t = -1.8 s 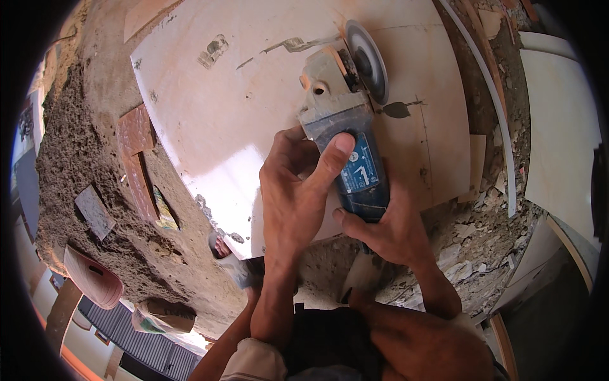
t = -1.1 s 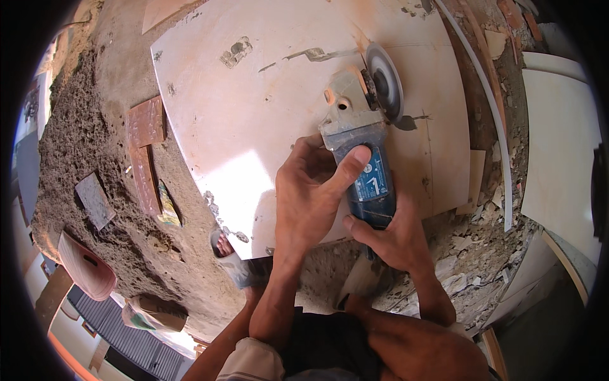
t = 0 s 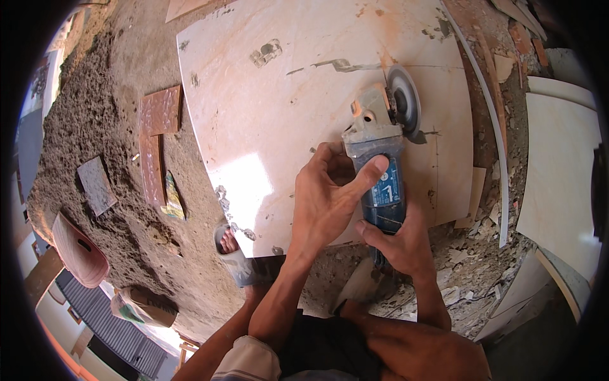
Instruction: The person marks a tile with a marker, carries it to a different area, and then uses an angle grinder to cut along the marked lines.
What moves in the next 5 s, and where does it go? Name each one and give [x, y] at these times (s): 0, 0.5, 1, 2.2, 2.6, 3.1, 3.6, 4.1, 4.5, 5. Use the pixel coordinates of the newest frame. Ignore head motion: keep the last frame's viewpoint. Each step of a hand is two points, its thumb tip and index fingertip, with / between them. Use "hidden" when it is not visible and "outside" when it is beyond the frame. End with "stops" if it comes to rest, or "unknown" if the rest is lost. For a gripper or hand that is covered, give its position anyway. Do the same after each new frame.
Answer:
blue angle grinder: [377, 154] [377, 154] [376, 151] [374, 147] [374, 146] [373, 144] [373, 142] [372, 141] [373, 146] [372, 149]
left hand: [386, 161]/[355, 159] [387, 161]/[354, 157] [383, 158]/[358, 153] [382, 152]/[355, 151] [382, 153]/[354, 153] [380, 150]/[354, 152] [381, 147]/[354, 149] [382, 148]/[352, 152] [382, 152]/[355, 157] [382, 155]/[353, 160]
right hand: [362, 225]/[378, 193] [363, 225]/[380, 191] [363, 224]/[381, 187] [361, 219]/[380, 186] [361, 218]/[379, 185] [361, 217]/[379, 182] [361, 216]/[379, 180] [362, 216]/[379, 181] [364, 219]/[380, 186] [363, 225]/[380, 188]

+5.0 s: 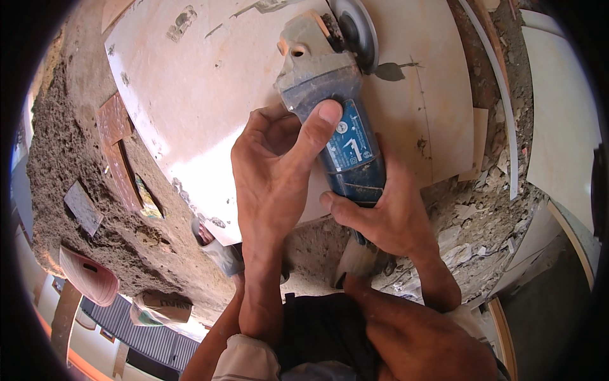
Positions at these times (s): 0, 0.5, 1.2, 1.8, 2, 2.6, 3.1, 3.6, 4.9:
blue angle grinder: [326, 97] [328, 97] [329, 99] [328, 99] [328, 100] [328, 102] [328, 104] [414, 117] [515, 86]
large cream marbled tile: [262, 62] [262, 62] [262, 62] [262, 62] [262, 62] [262, 62] [262, 62] [262, 62] [276, 49]
left hand: [332, 101]/[307, 116] [339, 107]/[305, 119] [346, 115]/[301, 116] [342, 113]/[307, 117] [340, 113]/[308, 118] [340, 116]/[311, 120] [337, 121]/[304, 116] [164, 87]/[175, 83] [133, 86]/[146, 91]
right hand: [332, 198]/[352, 146] [331, 200]/[352, 149] [332, 201]/[352, 151] [333, 202]/[353, 153] [333, 202]/[353, 154] [334, 203]/[353, 156] [333, 203]/[354, 153] [384, 242]/[417, 177] [474, 126]/[495, 98]

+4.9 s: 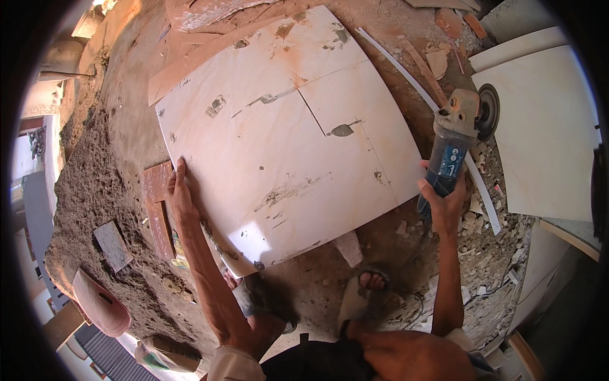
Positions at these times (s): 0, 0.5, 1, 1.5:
blue angle grinder: [454, 141] [482, 168] [369, 192] [356, 172]
large cream marbled tile: [284, 145] [278, 136] [310, 156] [310, 156]
left hand: [180, 161]/[189, 168] [168, 157]/[167, 162] [339, 200]/[331, 190] [371, 187]/[336, 175]
right hand: [424, 184]/[441, 157] [451, 215]/[466, 189] [373, 260]/[386, 226] [365, 237]/[373, 202]

